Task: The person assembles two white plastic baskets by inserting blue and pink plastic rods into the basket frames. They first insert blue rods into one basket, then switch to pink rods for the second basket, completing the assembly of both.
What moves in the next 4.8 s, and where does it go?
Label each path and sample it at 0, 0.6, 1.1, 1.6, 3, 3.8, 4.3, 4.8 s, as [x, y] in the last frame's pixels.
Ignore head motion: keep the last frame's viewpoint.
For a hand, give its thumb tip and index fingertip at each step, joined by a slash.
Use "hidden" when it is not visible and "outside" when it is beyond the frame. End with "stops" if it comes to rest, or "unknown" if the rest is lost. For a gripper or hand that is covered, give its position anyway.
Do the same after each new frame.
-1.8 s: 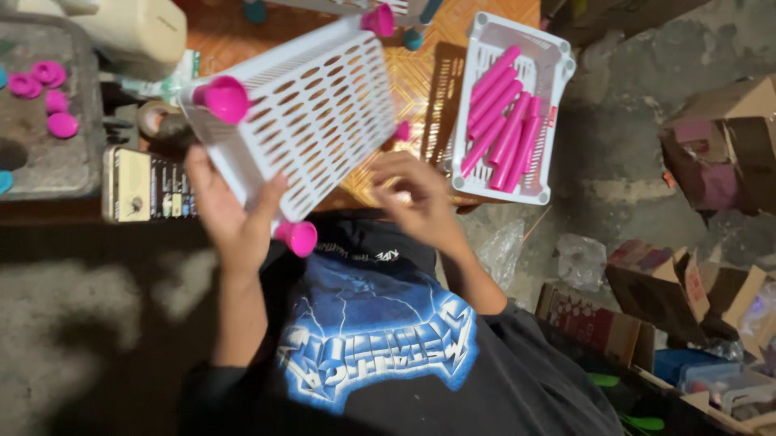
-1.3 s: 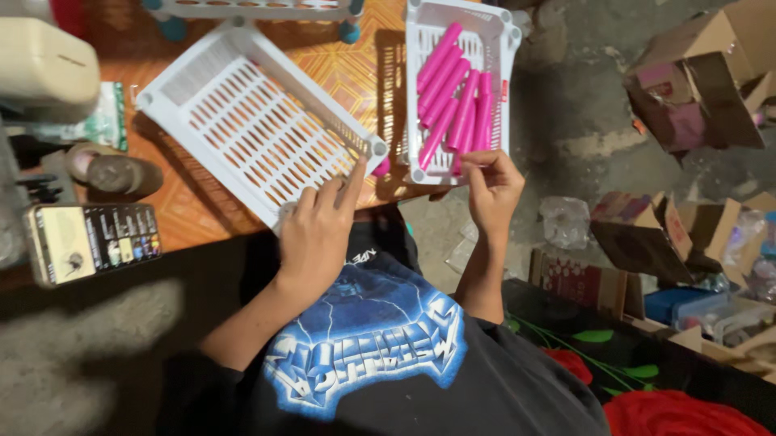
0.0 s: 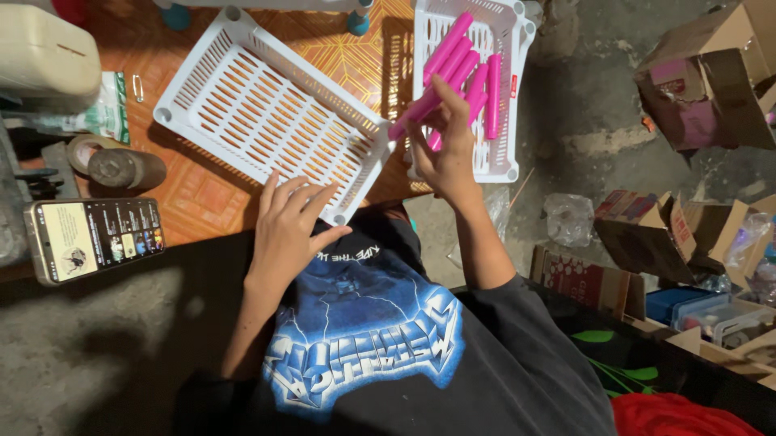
white basket with pink feet: [276, 121] [274, 114] [276, 121] [279, 145] [281, 141] [281, 141] [284, 136] [283, 134]
white basket with red label: [467, 87] [467, 87] [467, 87] [467, 87] [446, 12] outside stops
pink plastic rod: [424, 104] [414, 125] [381, 45] stops
pink plastic rod: hidden hidden [496, 96] [502, 69] [524, 34] [431, 175] [400, 167] [397, 168]
left hand: [347, 229]/[333, 186] [347, 231]/[337, 199] [324, 216]/[334, 199] [368, 195]/[377, 176] [359, 193]/[376, 171] [366, 192]/[363, 159] [331, 195]/[337, 179] [328, 192]/[330, 177]
right hand: [408, 124]/[435, 79] [414, 124]/[419, 111] [484, 106]/[496, 81] [459, 103]/[480, 76] [500, 50]/[507, 38] [431, 182]/[431, 169] [401, 181]/[404, 175] [394, 163]/[395, 153]

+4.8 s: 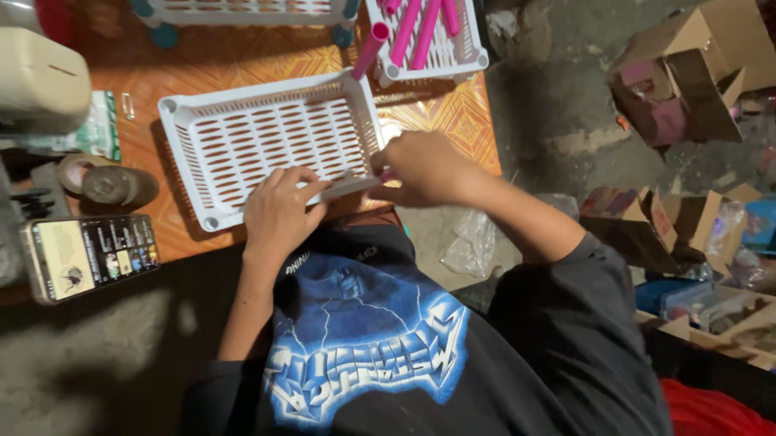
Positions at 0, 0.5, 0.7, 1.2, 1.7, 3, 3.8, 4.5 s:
pink plastic rod: hidden [432, 13] [440, 47] [310, 139] [86, 92] [138, 90] [134, 84] [134, 84]
pink plastic rod: hidden hidden hidden [381, 29] [381, 29] [381, 29] [337, 177] [141, 235]
left hand: [322, 201]/[323, 187] [332, 198]/[321, 178] [330, 196]/[319, 156] [313, 150]/[315, 116] [47, 56]/[76, 65] [158, 64]/[152, 99] [343, 205]/[338, 195] [156, 207]/[169, 231]
right hand: [385, 169]/[385, 160] [423, 38]/[425, 28] [458, 71]/[464, 65] [394, 182]/[397, 149] [428, 175]/[422, 168] [422, 121]/[406, 129] [376, 178]/[377, 152] [435, 166]/[431, 164]

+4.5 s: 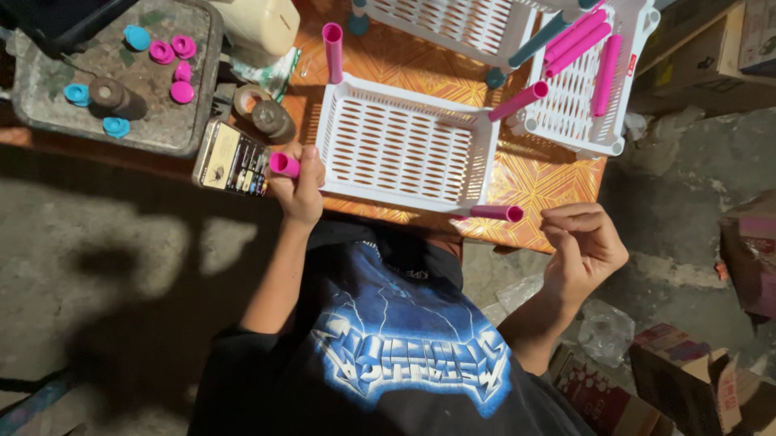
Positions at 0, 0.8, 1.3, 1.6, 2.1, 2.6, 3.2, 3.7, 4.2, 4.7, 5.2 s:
white basket with pink feet: [406, 148] [406, 148] [406, 148] [406, 148] [406, 148] [406, 148] [406, 148] [406, 148] [393, 131] [385, 89] [390, 88]
white basket with red label: [582, 75] [600, 83] [614, 85] [707, 157] [659, 229] [607, 84] [729, 115] stops
plain white slotted basket: hidden hidden [714, 97] [714, 97] [617, 84] outside [714, 174] [704, 151] [758, 170] [583, 156] [523, 146]
pink plastic rod: [518, 102] [518, 102] [518, 102] [518, 102] [518, 102] [518, 102] [518, 102] [518, 102] [517, 120] [441, 111] [434, 111]
pink plastic rod: [496, 213] [496, 213] [496, 213] [496, 213] [496, 213] [496, 213] [496, 213] [496, 213] [487, 224] [414, 204] [418, 204]
pink plastic rod: [333, 53] [333, 53] [333, 53] [333, 53] [333, 53] [333, 53] [333, 53] [333, 53] [372, 4] [484, 16] [492, 29]
pink plastic rod: [286, 166] [313, 181] [327, 170] [327, 170] [327, 170] [327, 170] [327, 170] [327, 170] [330, 168] [441, 196] [454, 198]
left hand: [311, 150]/[308, 173] [340, 163]/[336, 172] [387, 217]/[359, 201] [484, 200]/[483, 197] [552, 148]/[551, 144] [632, 195]/[662, 199] [506, 216]/[537, 207] [355, 181]/[316, 155] [322, 159]/[325, 143] [397, 155]/[438, 144] [402, 157]/[449, 142]
right hand: [561, 227]/[561, 223] [628, 124]/[645, 118] [637, 130]/[638, 134] [705, 212]/[705, 217] [656, 271]/[655, 273] [610, 171]/[618, 172] [664, 210]/[711, 211] [644, 220]/[678, 220] [610, 244]/[632, 233] [507, 223]/[515, 213] [459, 217]/[462, 205]

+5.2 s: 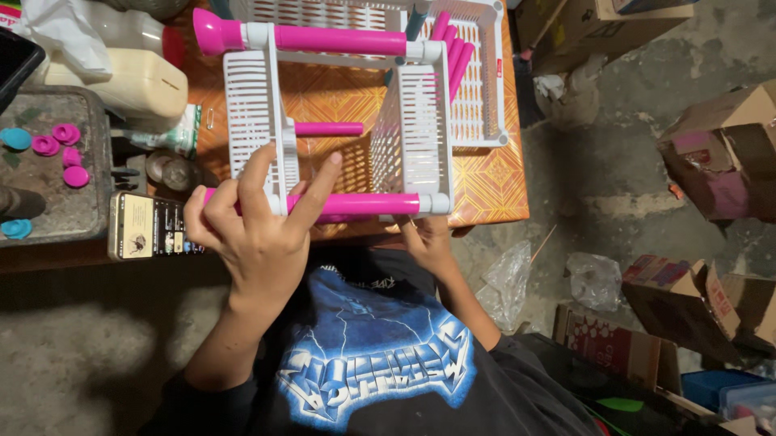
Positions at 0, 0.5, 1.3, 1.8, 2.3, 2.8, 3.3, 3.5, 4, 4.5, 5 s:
white basket with pink feet: [258, 124] [260, 116] [260, 125] [259, 133] [269, 150] [273, 146] [270, 152] [279, 156] [274, 142] [277, 145] [275, 119]
plain white slotted basket: [412, 136] [409, 122] [404, 117] [405, 123] [411, 146] [412, 144] [412, 164] [419, 166] [415, 145] [415, 145] [420, 123]
pink plastic rod: [329, 128] [329, 125] [325, 124] [326, 125] [335, 140] [334, 138] [340, 149] [347, 149] [339, 140] stops
pink plastic rod: [339, 41] [336, 32] [335, 27] [334, 34] [349, 59] [354, 53] [359, 74] [367, 75] [362, 59] [366, 60] hidden
pink plastic rod: [354, 205] [362, 195] [353, 184] [355, 193] [356, 218] [362, 214] [359, 235] [371, 235] [371, 223] [377, 226] [376, 179]
left hand: [294, 183]/[330, 155] [329, 211]/[333, 165] [277, 63]/outside [275, 73]/[206, 2] [289, 92]/[230, 9] [290, 86]/[224, 9] [138, 112]/[78, 45] [213, 139]/[136, 84] [205, 274]/[162, 266] [310, 247]/[274, 223] [313, 213]/[269, 192]
right hand: [399, 217]/[397, 204] [396, 217]/[395, 196] [443, 60]/[433, 18] [441, 36]/[426, 25] [450, 32]/[424, 22] [445, 25]/[393, 11] [505, 173]/[502, 100] [486, 192]/[477, 114] [553, 189]/[507, 167] [422, 223]/[412, 220] [385, 235]/[393, 210]

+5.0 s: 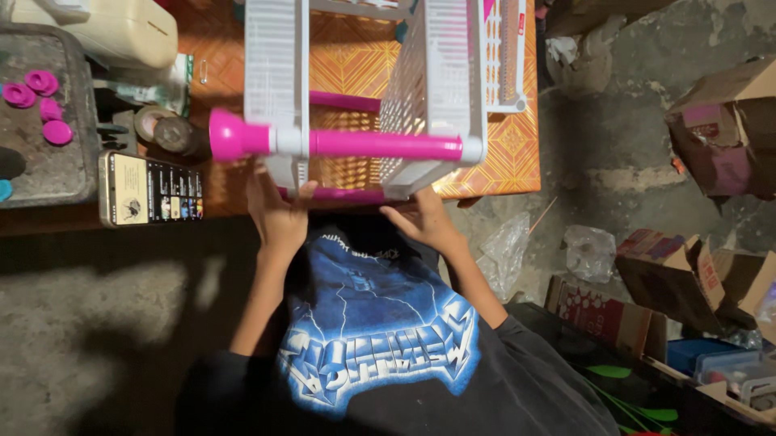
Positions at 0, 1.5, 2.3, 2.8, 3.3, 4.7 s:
white basket with pink feet: [276, 75] [283, 103] [277, 125] [274, 127] [269, 127] [293, 150]
plain white slotted basket: [434, 87] [399, 103] [391, 117] [391, 120] [389, 115] [343, 57]
pink plastic rod: [347, 195] [337, 48] [327, 50] [325, 50] [323, 44] hidden
pink plastic rod: [384, 147] [360, 210] [364, 214] [363, 216] [358, 217] hidden
left hand: [317, 181]/[270, 156] [304, 193]/[269, 150] [229, 195]/[244, 150] [233, 193]/[270, 165] [273, 203]/[290, 180] [395, 179]/[415, 148]
right hand: [391, 207]/[400, 180] [405, 205]/[405, 173] [386, 222]/[391, 202] [381, 216]/[384, 205] [373, 218]/[381, 201] [481, 18]/outside

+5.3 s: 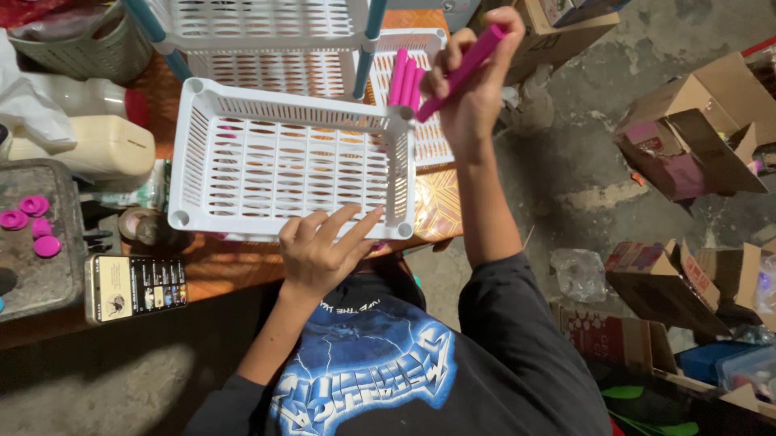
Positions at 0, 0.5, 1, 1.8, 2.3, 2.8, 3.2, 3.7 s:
plain white slotted basket: [295, 160] [293, 163] [293, 169] [296, 167] [295, 166] [283, 181] stops
pink plastic rod: [461, 73] [428, 92] [430, 101] [423, 83] stops
pink plastic rod: hidden hidden hidden hidden hidden hidden [381, 203] [90, 46]
pair of pink plastic rods: [403, 80] [403, 80] [403, 80] [403, 80] [396, 85] [389, 153] [375, 299] [381, 338]
left hand: [370, 238]/[376, 212] [371, 236]/[377, 212] [377, 240]/[377, 214] [370, 241]/[378, 215] [370, 247]/[376, 214] [339, 268]/[335, 273] [363, 245]/[357, 184] [104, 12]/[105, 30]
right hand: [514, 42]/[484, 27] [462, 58]/[443, 63] [464, 61]/[442, 79] [438, 76]/[435, 97] [401, 83]/[422, 58] [423, 90]/[431, 66] [410, 244]/[411, 177] [408, 220]/[413, 179]

